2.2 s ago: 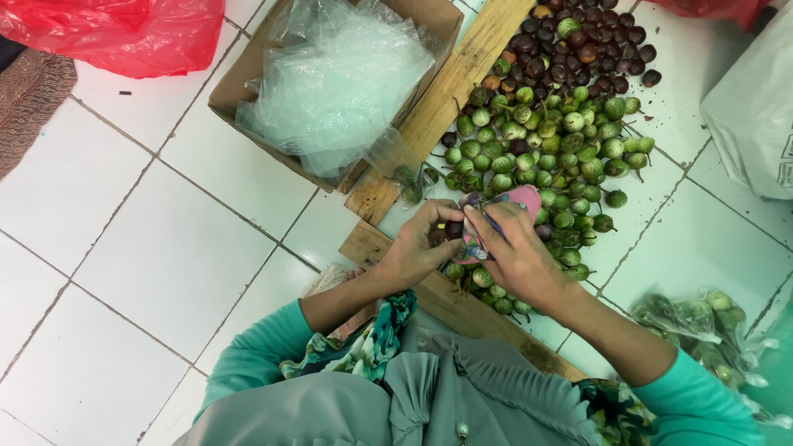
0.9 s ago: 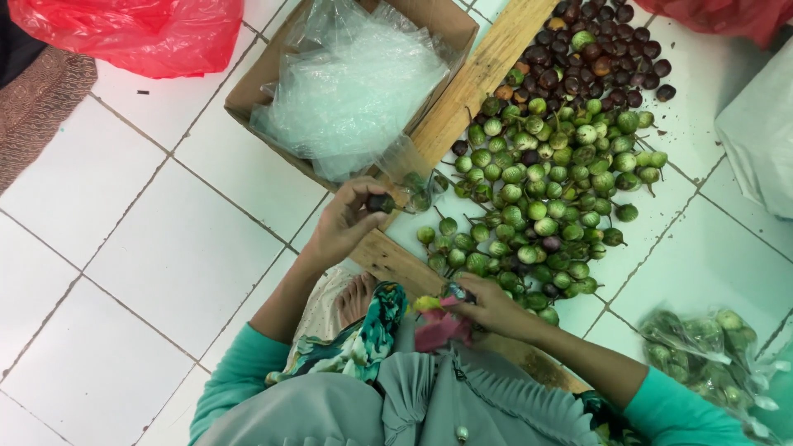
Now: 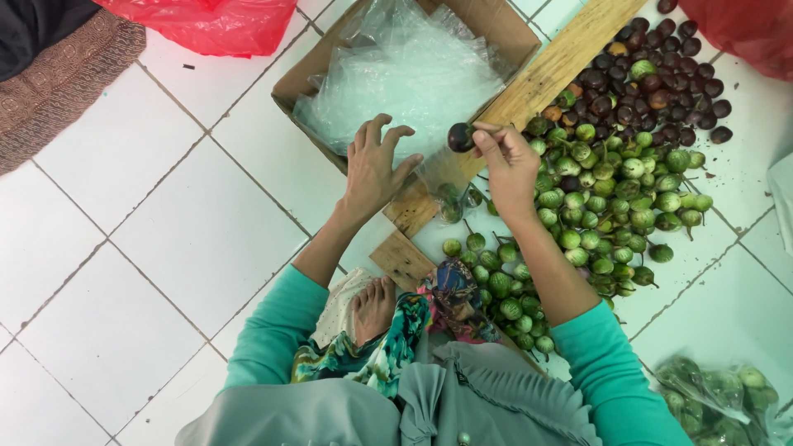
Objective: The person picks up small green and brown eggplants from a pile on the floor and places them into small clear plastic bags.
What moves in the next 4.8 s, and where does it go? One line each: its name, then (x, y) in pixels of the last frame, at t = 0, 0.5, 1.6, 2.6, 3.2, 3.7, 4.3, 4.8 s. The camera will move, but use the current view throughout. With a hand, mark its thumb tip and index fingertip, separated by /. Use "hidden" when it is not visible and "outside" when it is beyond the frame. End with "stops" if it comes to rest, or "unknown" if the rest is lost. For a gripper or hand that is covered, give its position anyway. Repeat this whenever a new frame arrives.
dark round eggplant: (461, 138) (442, 147) hidden hidden hidden hidden (514, 221) hidden
small clear plastic bag of eggplants: (447, 183) (453, 188) (485, 197) (512, 191) (520, 197) (519, 203) (522, 198) (494, 223)
left hand: (420, 154)/(408, 132) (447, 169)/(440, 166) (489, 178)/(486, 174) (481, 245)/(478, 238) (487, 240)/(452, 258) (491, 253)/(503, 227) (492, 248)/(495, 207) (499, 259)/(507, 226)
right hand: (482, 131)/(477, 144) (445, 130)/(462, 142) (497, 176)/(515, 198) (558, 164)/(563, 170) (568, 182)/(573, 187) (576, 222)/(577, 210) (576, 180)/(584, 184) (525, 243)/(531, 235)

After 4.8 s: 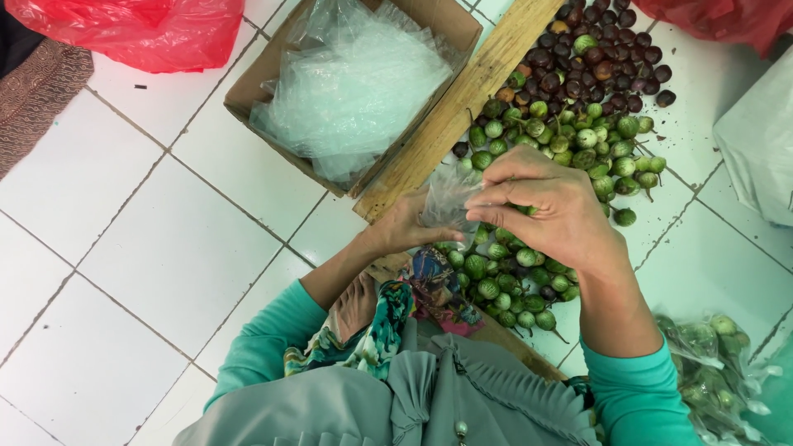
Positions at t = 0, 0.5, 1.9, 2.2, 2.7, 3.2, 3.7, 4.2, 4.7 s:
small clear plastic bag of eggplants: (451, 202) (427, 219) (428, 222) (426, 225) (439, 221) (437, 222) (436, 233) (434, 234) (428, 224)
left hand: (460, 236)/(464, 203) (457, 220)/(470, 205) (450, 226)/(445, 240) (446, 227)/(438, 244) (452, 238)/(438, 253) (451, 236)/(439, 253) (442, 214)/(454, 240) (446, 211)/(447, 232) (437, 202)/(429, 228)
right hand: (468, 210)/(472, 202) (436, 225)/(439, 223) (458, 174)/(458, 176) (464, 178)/(464, 147) (460, 174)/(460, 153) (441, 225)/(426, 190) (469, 190)/(475, 181) (454, 196)/(457, 188) (487, 161)/(485, 142)

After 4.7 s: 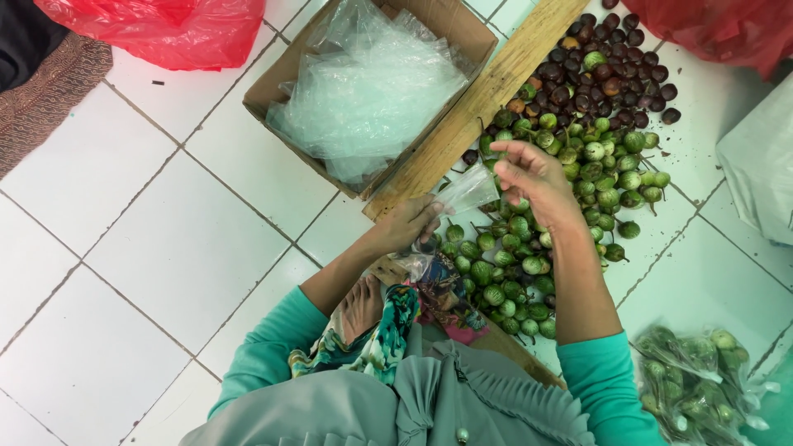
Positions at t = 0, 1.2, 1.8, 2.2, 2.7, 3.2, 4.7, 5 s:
dark round eggplant: hidden (424, 255) (407, 252) (409, 256) (405, 252) (381, 245) (357, 235) (407, 243)
small clear plastic bag of eggplants: (436, 225) (425, 231) (407, 245) (407, 245) (400, 251) (376, 243) (354, 232) (399, 245)
pink and dark patterned cloth: (447, 300) (447, 300) (447, 300) (447, 300) (447, 300) (447, 300) (463, 295) (466, 289)
left hand: (446, 204)/(437, 230) (435, 198)/(441, 219) (440, 208)/(437, 229) (441, 213)/(436, 240) (441, 214)/(438, 235) (406, 201)/(409, 218) (397, 200)/(397, 213) (441, 217)/(439, 230)
right hand: (497, 166)/(495, 147) (456, 176)/(460, 184) (448, 205)/(448, 194) (468, 203)/(467, 193) (452, 203)/(445, 189) (470, 201)/(466, 197) (449, 282)/(448, 243) (453, 222)/(437, 198)

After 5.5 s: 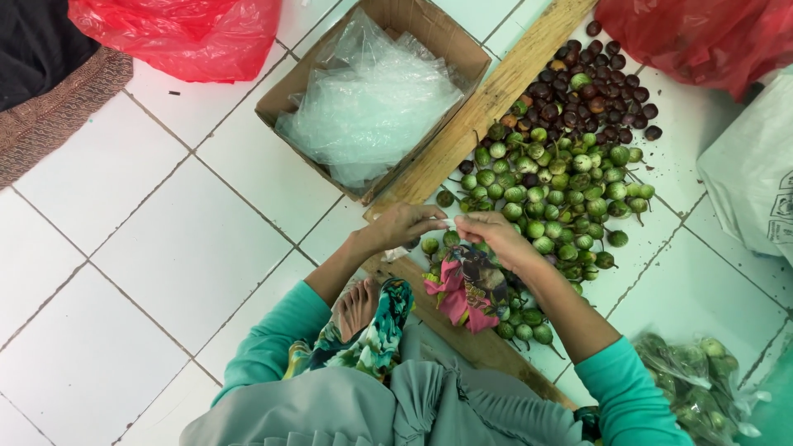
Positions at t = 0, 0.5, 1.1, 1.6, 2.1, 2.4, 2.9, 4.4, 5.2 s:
small clear plastic bag of eggplants: (404, 244) (404, 251) (401, 243) (410, 243) (433, 231) (431, 221) (427, 216) stops
left hand: (443, 224)/(446, 222) (445, 219)/(438, 239) (443, 214)/(445, 226) (447, 213)/(447, 226) (437, 224)/(450, 208) (430, 210)/(443, 191) (433, 211)/(425, 204) (420, 222)/(419, 217) (423, 214)/(424, 205)
right hand: (459, 217)/(459, 239) (451, 224)/(437, 203) (476, 211)/(472, 216) (450, 224)/(446, 215) (446, 201)/(443, 203) (438, 205)/(438, 205) (433, 209)/(434, 201) (426, 213)/(431, 181) (428, 213)/(428, 188)

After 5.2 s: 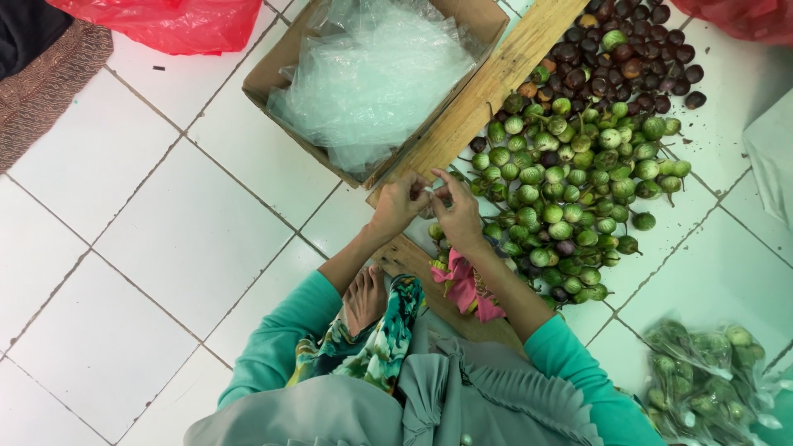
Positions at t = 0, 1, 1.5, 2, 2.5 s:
small clear plastic bag of eggplants: (426, 202) (632, 258) (756, 376) (699, 352) hidden
left hand: (428, 195)/(429, 186) (616, 272)/(672, 246) (741, 370)/outside (644, 339)/(667, 329) (446, 247)/(457, 244)
right hand: (432, 196)/(433, 169) (639, 248)/(638, 233) (756, 355)/(751, 346) (721, 341)/(706, 329) (486, 292)/(479, 272)

